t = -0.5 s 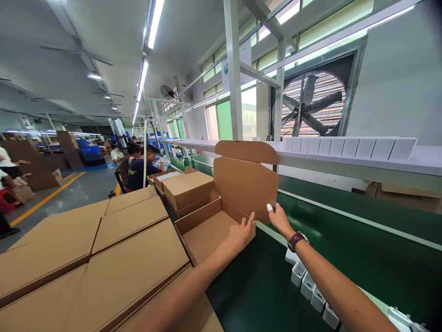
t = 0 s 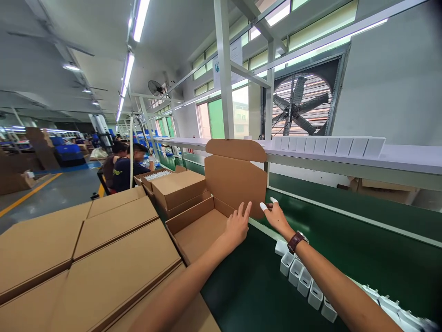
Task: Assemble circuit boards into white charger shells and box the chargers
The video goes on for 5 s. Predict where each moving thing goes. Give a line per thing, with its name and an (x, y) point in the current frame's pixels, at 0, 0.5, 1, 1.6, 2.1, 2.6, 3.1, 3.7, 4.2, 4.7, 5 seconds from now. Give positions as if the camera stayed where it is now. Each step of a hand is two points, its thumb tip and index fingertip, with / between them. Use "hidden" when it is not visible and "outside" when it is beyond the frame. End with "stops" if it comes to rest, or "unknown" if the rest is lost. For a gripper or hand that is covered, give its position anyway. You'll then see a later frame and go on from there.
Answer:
white charger shell: hidden (288, 248) (283, 247) (282, 242) (279, 242) (284, 238) (290, 246) (299, 254) (292, 248) (292, 248) hidden
left hand: (245, 227)/(252, 202) (288, 262)/(294, 234) (283, 255)/(287, 246) (285, 247)/(283, 236) (283, 245)/(281, 234) (289, 246)/(280, 233) (295, 245)/(284, 243) (306, 258)/(301, 249) (366, 278)/(359, 263) unknown
right hand: (262, 204)/(268, 198) (336, 261)/(329, 251) outside outside outside outside outside (312, 316)/(327, 273) outside/(343, 322) outside outside

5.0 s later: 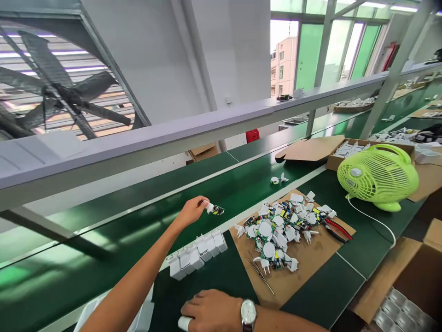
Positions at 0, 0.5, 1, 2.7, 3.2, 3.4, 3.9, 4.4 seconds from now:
circuit board with white plug: (214, 208) (265, 203) (266, 206) hidden hidden hidden hidden hidden
circuit board with white plug: (278, 179) (278, 179) (278, 179) (241, 196) (252, 187) (290, 188) hidden hidden
left hand: (208, 201)/(209, 205) (262, 200)/(264, 202) (258, 202)/(257, 196) unknown
right hand: outside/(188, 325) outside/(185, 329) (186, 331)/(190, 325) (246, 200)/(248, 194) (252, 188)/(253, 184) (286, 188)/(288, 184) (294, 205)/(285, 197) outside

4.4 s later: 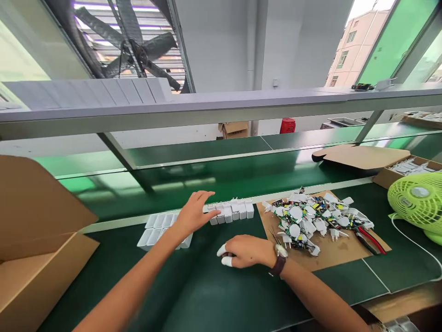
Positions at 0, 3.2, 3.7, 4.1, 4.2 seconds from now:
bunch of white chargers: (218, 215) hidden outside outside outside

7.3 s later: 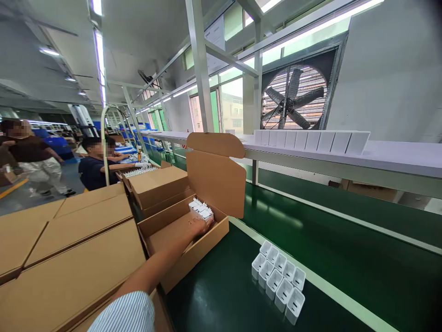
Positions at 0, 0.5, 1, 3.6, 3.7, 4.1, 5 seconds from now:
white charger shell: (295, 305) (295, 305) (295, 305) outside outside outside outside
left hand: (210, 224)/(206, 220) (211, 225)/(209, 219) (224, 210)/(223, 207) outside outside outside/(313, 330) outside/(312, 324)

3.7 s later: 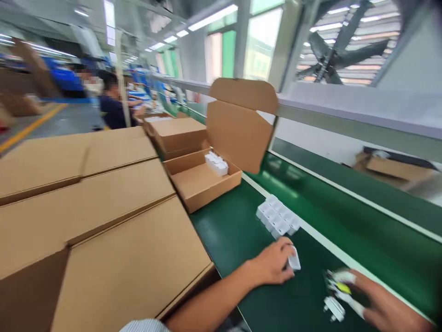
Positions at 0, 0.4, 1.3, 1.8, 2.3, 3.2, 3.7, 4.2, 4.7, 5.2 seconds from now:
white charger shell: (294, 258) (292, 264) (297, 267) (295, 264) (302, 271) stops
circuit board with white plug: (336, 293) (323, 294) (316, 282) (318, 283) (328, 288) (323, 285) (323, 285) (323, 284) (326, 285) (327, 286)
left hand: (293, 280)/(297, 258) (292, 284)/(299, 254) (296, 284)/(300, 251) (295, 278)/(295, 247) (300, 279)/(308, 258) (301, 283)/(313, 266) stops
right hand: (351, 290)/(330, 274) (335, 312)/(328, 298) (323, 303)/(322, 274) (325, 304)/(325, 278) (332, 311)/(342, 285) (327, 311)/(334, 282) (327, 311)/(336, 283) (326, 309)/(335, 282) (329, 310)/(340, 283) (329, 309)/(341, 282)

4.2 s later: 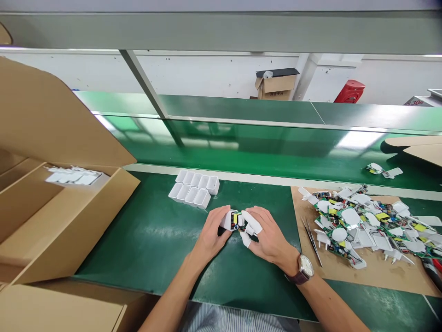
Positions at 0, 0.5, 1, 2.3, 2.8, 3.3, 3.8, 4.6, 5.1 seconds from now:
circuit board with white plug: (238, 219) (238, 220) (239, 219) (235, 223) (236, 225) (234, 214) (235, 214) (231, 214) (231, 212)
left hand: (231, 226)/(231, 208) (231, 226)/(231, 209) (231, 226)/(231, 209) (233, 229)/(230, 210) (234, 230)/(234, 211) (230, 227)/(227, 203) (236, 237)/(217, 201) (229, 225)/(230, 216) (230, 224)/(229, 208)
right hand: (247, 233)/(241, 213) (248, 232)/(242, 212) (249, 231)/(243, 210) (245, 231)/(238, 214) (240, 235)/(239, 215) (242, 232)/(233, 220) stops

